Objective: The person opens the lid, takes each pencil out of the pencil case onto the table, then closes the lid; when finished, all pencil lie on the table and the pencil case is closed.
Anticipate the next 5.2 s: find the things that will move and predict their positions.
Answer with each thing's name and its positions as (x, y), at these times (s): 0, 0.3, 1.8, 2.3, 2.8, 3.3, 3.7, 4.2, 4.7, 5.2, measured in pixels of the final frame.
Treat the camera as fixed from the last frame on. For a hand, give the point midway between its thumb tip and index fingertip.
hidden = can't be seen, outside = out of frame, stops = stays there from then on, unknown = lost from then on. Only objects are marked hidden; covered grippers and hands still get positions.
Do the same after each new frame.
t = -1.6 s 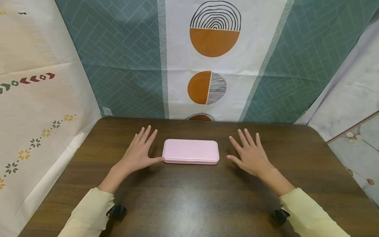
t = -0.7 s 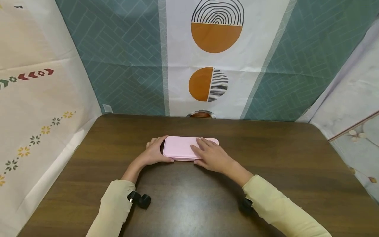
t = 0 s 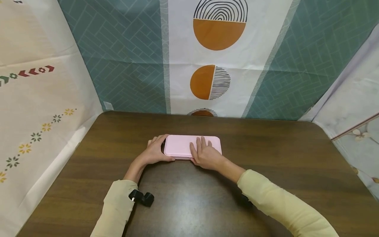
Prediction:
pink pencil case lid: (193, 146) (191, 146) (193, 125) stops
dark blue pencil: hidden hidden hidden hidden hidden hidden hidden (191, 145) (193, 138) (206, 126)
right hand: (189, 151) (188, 151) (217, 117) (214, 117) (213, 116) (204, 134) (199, 143) (197, 144) (199, 139) (208, 130)

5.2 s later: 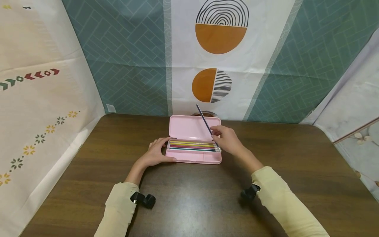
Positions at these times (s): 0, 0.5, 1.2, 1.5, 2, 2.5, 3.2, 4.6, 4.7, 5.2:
dark blue pencil: (208, 128) (223, 126) (232, 139) (231, 141) (229, 142) stops
yellow pencil: hidden hidden hidden hidden hidden hidden hidden (196, 134) (196, 132) (210, 124)
right hand: (209, 133) (223, 131) (230, 142) (230, 144) (229, 145) (229, 142) (204, 141) (198, 138) (199, 136) (210, 129)

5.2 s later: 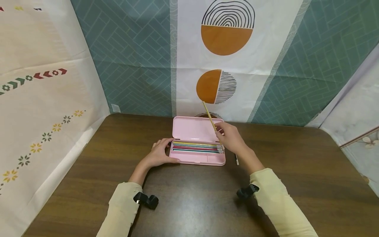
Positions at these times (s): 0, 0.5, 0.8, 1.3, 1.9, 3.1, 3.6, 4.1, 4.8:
yellow pencil: (214, 125) (231, 127) (239, 135) (240, 143) (239, 145) stops
right hand: (214, 130) (231, 130) (238, 136) (239, 143) (238, 145) (207, 145) (204, 149) (204, 151) (204, 146)

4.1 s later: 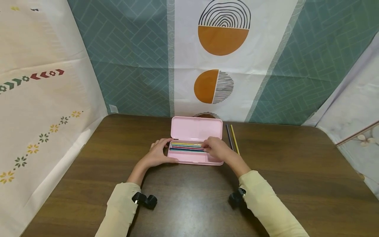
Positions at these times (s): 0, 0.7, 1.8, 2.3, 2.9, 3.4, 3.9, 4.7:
red pencil: hidden (197, 142) (229, 128) (241, 137) (241, 143) stops
right hand: (202, 150) (202, 146) (229, 133) (241, 139) (241, 145) (241, 145) (240, 139) (208, 144)

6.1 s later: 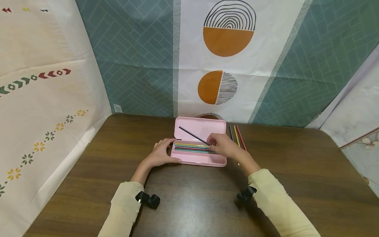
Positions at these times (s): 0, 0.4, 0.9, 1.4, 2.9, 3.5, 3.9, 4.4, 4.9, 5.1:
dark blue pencil: (200, 139) (211, 131) (227, 125) (245, 132) (251, 145) stops
right hand: (207, 146) (211, 138) (225, 132) (243, 137) (249, 148) (250, 145) (242, 137) (213, 148) (207, 153) (206, 153)

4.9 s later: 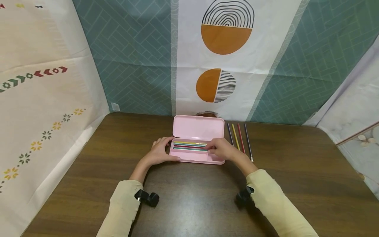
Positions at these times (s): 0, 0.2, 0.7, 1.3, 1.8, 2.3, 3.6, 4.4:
teal pencil: (195, 149) (196, 149) (199, 143) (213, 131) (230, 132) (250, 136) (255, 144) (257, 150)
right hand: (205, 151) (205, 151) (206, 146) (215, 138) (231, 138) (251, 140) (256, 147) (238, 137)

